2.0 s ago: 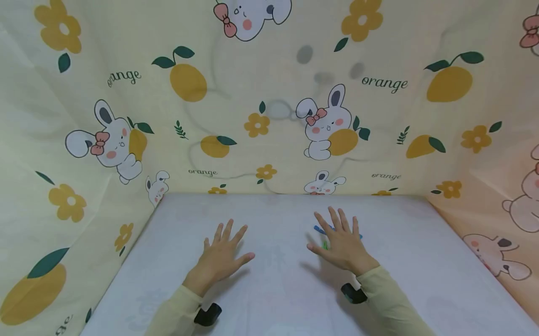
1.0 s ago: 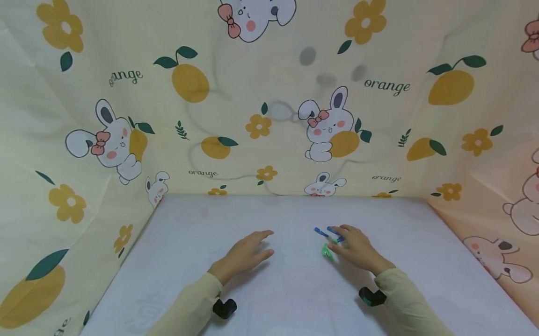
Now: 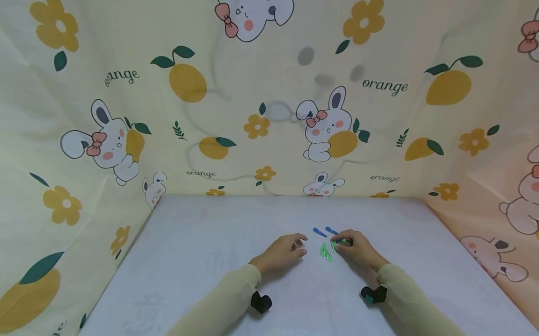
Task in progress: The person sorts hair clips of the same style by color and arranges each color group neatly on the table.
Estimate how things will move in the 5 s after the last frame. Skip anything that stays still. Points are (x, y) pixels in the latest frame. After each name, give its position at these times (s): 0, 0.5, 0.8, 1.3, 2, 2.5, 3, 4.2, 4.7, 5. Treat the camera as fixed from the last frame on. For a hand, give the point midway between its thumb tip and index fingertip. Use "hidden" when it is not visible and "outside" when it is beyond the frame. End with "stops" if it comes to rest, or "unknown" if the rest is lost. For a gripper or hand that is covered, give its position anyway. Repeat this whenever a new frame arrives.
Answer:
green snap hair clip: (323, 249) (323, 249) (323, 249) (324, 251) (324, 250) (323, 244) (320, 238) (282, 239) (265, 235) (261, 236)
left hand: (312, 245) (326, 251) (328, 251) (330, 249) (332, 250) (330, 243) (327, 236) (289, 240) (271, 236) (267, 237)

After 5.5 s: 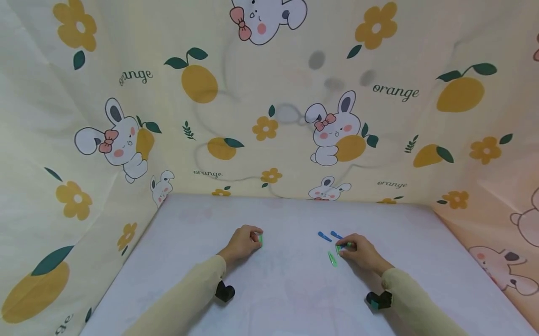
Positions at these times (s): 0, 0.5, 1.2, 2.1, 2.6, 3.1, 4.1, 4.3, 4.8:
green snap hair clip: (332, 259) (332, 259) (332, 259) (332, 259) (332, 257) (331, 257) (316, 249) (311, 247) (297, 247)
right hand: (343, 249) (343, 249) (345, 248) (331, 253) (332, 257) (332, 258) (320, 249) (315, 246) (302, 244)

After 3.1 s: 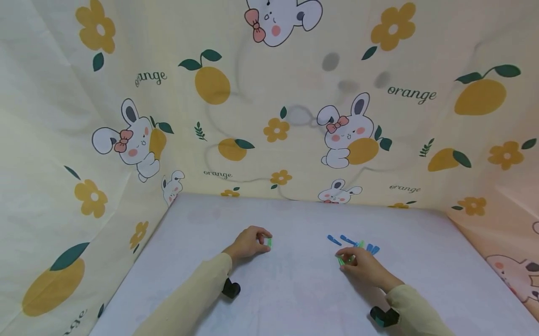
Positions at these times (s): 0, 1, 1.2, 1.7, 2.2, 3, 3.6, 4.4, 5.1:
green snap hair clip: (341, 261) (326, 253) (320, 250) (306, 250) (291, 249) (277, 242) stops
right hand: (342, 262) (329, 253) (325, 250) (311, 248) (296, 244) (283, 240) stops

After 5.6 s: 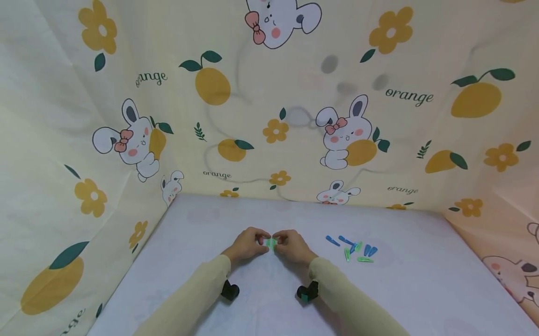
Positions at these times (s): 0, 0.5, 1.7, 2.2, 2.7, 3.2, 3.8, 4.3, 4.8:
right hand: (279, 242) (289, 234) (318, 235) (343, 234) (362, 238) (363, 245) (360, 247) (363, 243) (362, 238)

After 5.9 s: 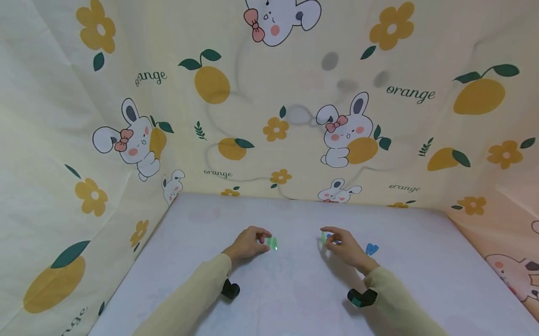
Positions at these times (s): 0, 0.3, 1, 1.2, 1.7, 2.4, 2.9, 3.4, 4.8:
green snap hair clip: (323, 238) (312, 241) (288, 247) (284, 245) stops
right hand: (328, 236) (316, 240) (294, 244) (289, 242) (285, 240) (285, 242) (285, 243) (285, 241) (297, 241)

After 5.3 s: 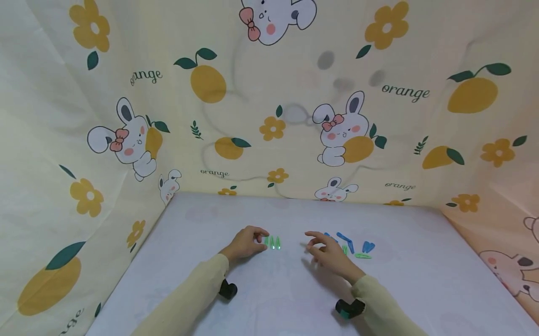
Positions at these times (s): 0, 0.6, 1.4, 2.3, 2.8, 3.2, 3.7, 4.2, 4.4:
green snap hair clip: (345, 250) (345, 250) (345, 250) (341, 248) (330, 248) (316, 249) (300, 245) (289, 242) (286, 242)
right hand: (311, 240) (334, 241) (351, 247) (346, 245) (335, 247) (322, 248) (305, 244) (293, 240) (291, 240)

